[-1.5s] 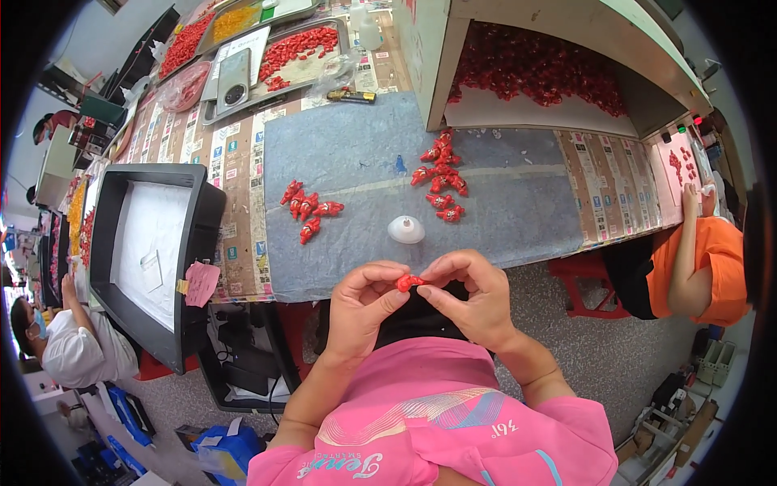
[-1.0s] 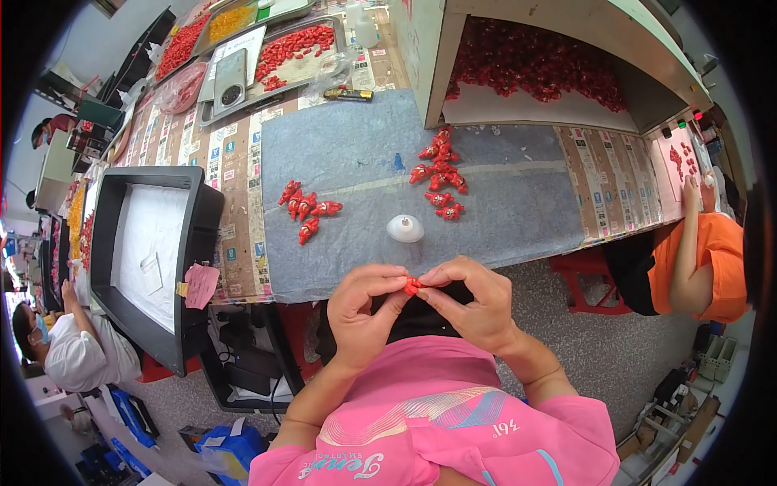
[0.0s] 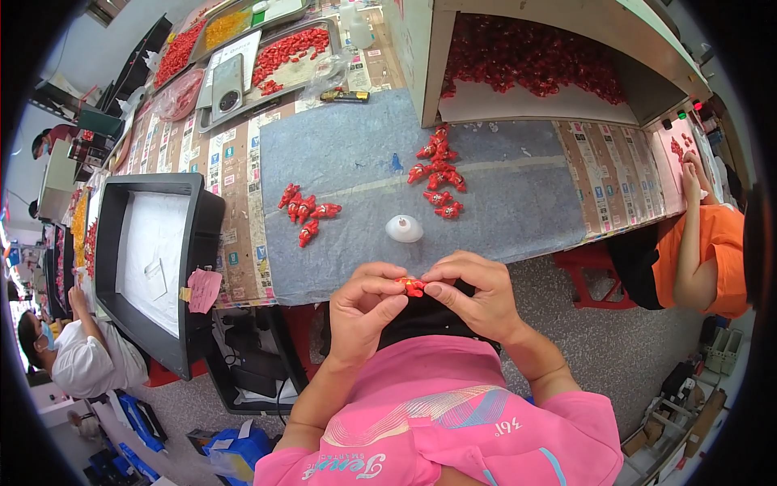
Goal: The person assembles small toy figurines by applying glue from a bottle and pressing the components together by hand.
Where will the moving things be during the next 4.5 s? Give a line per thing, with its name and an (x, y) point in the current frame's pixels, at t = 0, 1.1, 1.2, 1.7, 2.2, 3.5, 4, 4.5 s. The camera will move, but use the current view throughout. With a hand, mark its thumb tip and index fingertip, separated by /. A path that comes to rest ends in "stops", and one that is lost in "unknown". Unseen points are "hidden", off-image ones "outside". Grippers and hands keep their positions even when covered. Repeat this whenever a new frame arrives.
white glue bottle: (403, 228) (403, 228) (403, 228) (403, 228) (446, 233) (491, 267) (484, 266) (484, 266)
red toy figurine: (412, 287) (404, 290) (404, 291) (354, 251) hidden (322, 229) stops
left hand: (407, 302)/(398, 291) (399, 302)/(390, 293) (399, 302)/(389, 292) (351, 261)/(346, 249) (339, 231)/(335, 221) (409, 267)/(408, 243) stops
right hand: (431, 290)/(429, 276) (421, 293)/(424, 284) (420, 294)/(423, 284) (436, 251)/(441, 228) (445, 252)/(451, 219) (479, 285)/(498, 252) (473, 279)/(490, 250) (474, 278)/(490, 251)

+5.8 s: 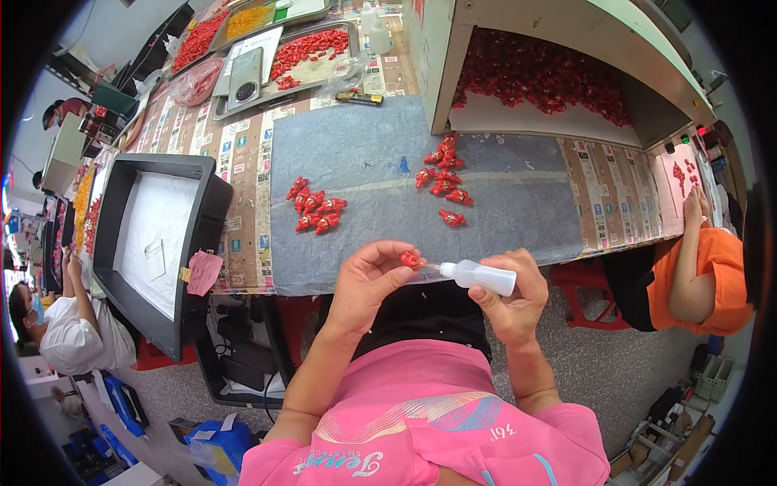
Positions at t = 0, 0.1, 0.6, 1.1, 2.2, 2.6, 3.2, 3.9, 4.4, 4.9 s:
white glue bottle: (480, 277) (482, 277) (479, 278) (480, 274) (418, 225) stops
red toy figurine: (412, 260) (411, 260) (411, 259) (410, 258) (380, 271) (382, 280) (404, 281) (413, 291) stops
left hand: (411, 271)/(409, 249) (411, 271)/(409, 249) (410, 270)/(409, 248) (410, 269)/(410, 248) (378, 281)/(377, 257) (381, 293)/(380, 268) (404, 294)/(398, 275) (410, 295)/(407, 291) (410, 299)/(407, 295) (407, 302)/(408, 290)
right hand: (468, 290)/(486, 265) (467, 293)/(488, 264) (466, 295)/(486, 264) (470, 286)/(488, 261) (496, 119)/(489, 108) (490, 102)/(477, 89) (430, 289)/(430, 275) (421, 301)/(425, 287) (421, 303)/(423, 292) (434, 297)/(429, 287)

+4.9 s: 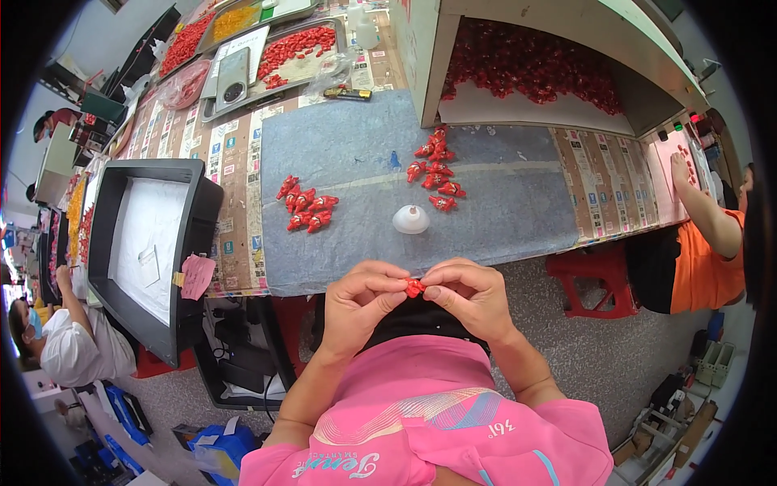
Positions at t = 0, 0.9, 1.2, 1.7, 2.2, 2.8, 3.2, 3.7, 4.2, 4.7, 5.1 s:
red toy figurine: (413, 288) (411, 288) (412, 287) (409, 291) (410, 286) (405, 287) (405, 286) (395, 276) (403, 286) (397, 283) (402, 289)
small red toy part: (420, 286) (418, 287) (420, 285) (417, 290) (417, 284) (413, 286) (412, 284) (407, 274) (417, 275) (463, 219) (463, 219)
left hand: (404, 297)/(403, 285) (404, 298)/(401, 285) (405, 301)/(395, 286) (402, 300)/(397, 288) (404, 297)/(396, 283) (400, 295)/(392, 281) (399, 293)/(392, 279) (387, 279)/(384, 264) (394, 285)/(393, 271) (389, 288)/(386, 273) (395, 293)/(390, 277)
right hand: (431, 292)/(425, 281) (429, 292)/(423, 281) (431, 284)/(424, 274) (425, 288)/(423, 282) (426, 285)/(422, 277) (422, 289)/(419, 278) (420, 286)/(418, 278) (437, 266)/(432, 257) (427, 277)/(423, 270) (480, 205)/(479, 195) (473, 85)/(457, 69)

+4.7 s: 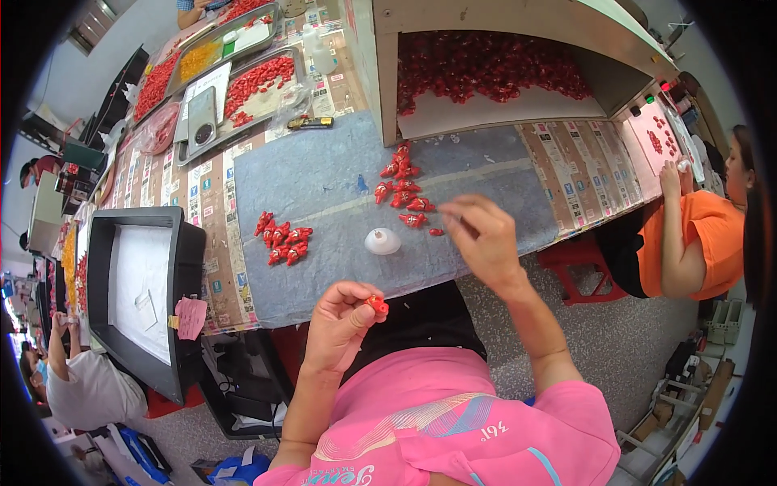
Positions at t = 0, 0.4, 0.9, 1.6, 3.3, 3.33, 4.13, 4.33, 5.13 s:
red toy figurine: (376, 305) (382, 310) (380, 315) (359, 326) (389, 333) (389, 334) (387, 331) (383, 319) (395, 322)
small red toy part: hidden hidden hidden hidden hidden hidden hidden (428, 237) (403, 318)
left hand: (369, 310)/(364, 296) (375, 314)/(370, 299) (372, 319)/(366, 305) (350, 329)/(342, 318) (378, 339)/(373, 322) (378, 339)/(373, 322) (380, 335)/(374, 320) (376, 327)/(369, 310) (391, 331)/(385, 317)
right hand: (450, 217)/(448, 207) (432, 95)/(414, 81) (445, 109)/(443, 102) (381, 45)/(381, 29) (440, 129)/(436, 122) (440, 129)/(437, 123) (449, 148)/(445, 137) (437, 241)/(434, 230) (414, 327)/(412, 317)

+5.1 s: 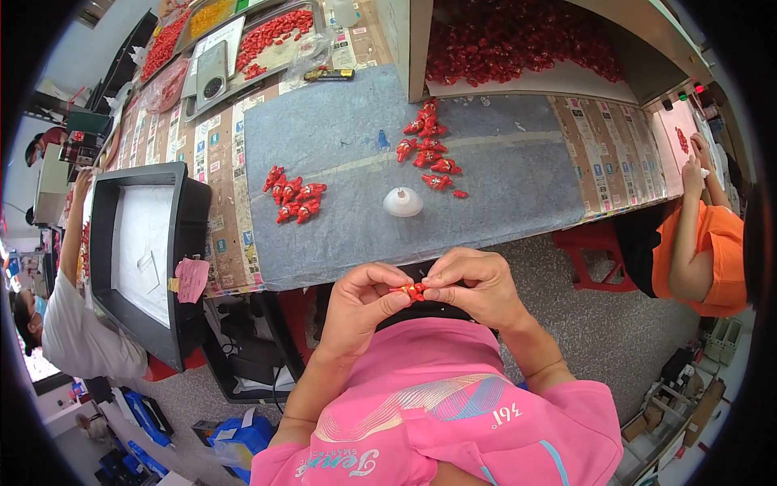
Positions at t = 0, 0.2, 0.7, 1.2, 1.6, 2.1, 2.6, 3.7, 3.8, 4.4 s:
white glue bottle: (403, 202) (403, 202) (403, 202) (403, 202) (403, 202) (403, 202) (403, 202) (403, 202) (403, 202) (463, 242)
red toy figurine: (412, 292) (413, 293) (414, 294) (411, 290) (389, 270) (323, 223) stops
red toy figurine: (406, 149) (406, 149) (406, 149) (406, 149) (406, 149) (406, 149) (406, 149) (402, 145) (403, 144) (371, 229)
small red toy part: (459, 194) (459, 194) (459, 194) (459, 194) (459, 194) (458, 195) (485, 208) hidden hidden (476, 193)
small red toy part: (420, 288) (420, 291) (420, 293) (419, 290) (398, 268) (331, 218) stops
left hand: (405, 300)/(400, 285) (407, 301)/(403, 286) (408, 302)/(403, 289) (404, 301)/(399, 284) (380, 279)/(374, 265) (324, 235)/(315, 224) (350, 251)/(343, 239) (398, 150)/(399, 139) (401, 150)/(402, 140) (366, 239)/(374, 218)
right hand: (430, 298)/(430, 287) (431, 300)/(429, 290) (431, 301)/(426, 290) (429, 293)/(422, 280) (432, 269)/(430, 256) (468, 202)/(470, 189) (491, 208)/(480, 211) (450, 210)/(455, 183) (437, 215)/(442, 183) (452, 263)/(458, 226)

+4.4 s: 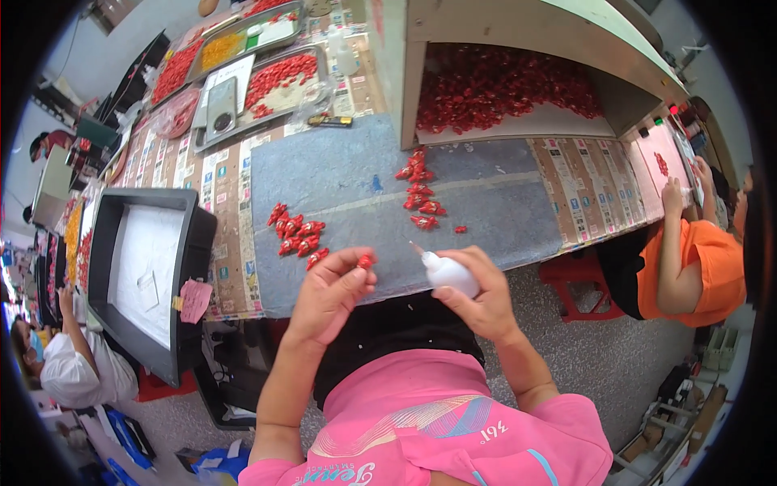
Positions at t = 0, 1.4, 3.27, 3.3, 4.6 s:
white glue bottle: (448, 275) (464, 278) (463, 286) stops
red toy figurine: (365, 262) (393, 282) (394, 286) (394, 286) (389, 292)
left hand: (361, 272)/(368, 253) (390, 291)/(397, 272) (393, 297)/(400, 276) (393, 297)/(400, 276) (398, 301)/(390, 283)
right hand: (438, 293)/(443, 260) (461, 290)/(472, 264) (458, 298)/(469, 270) (457, 298)/(469, 270) (459, 307)/(471, 278)

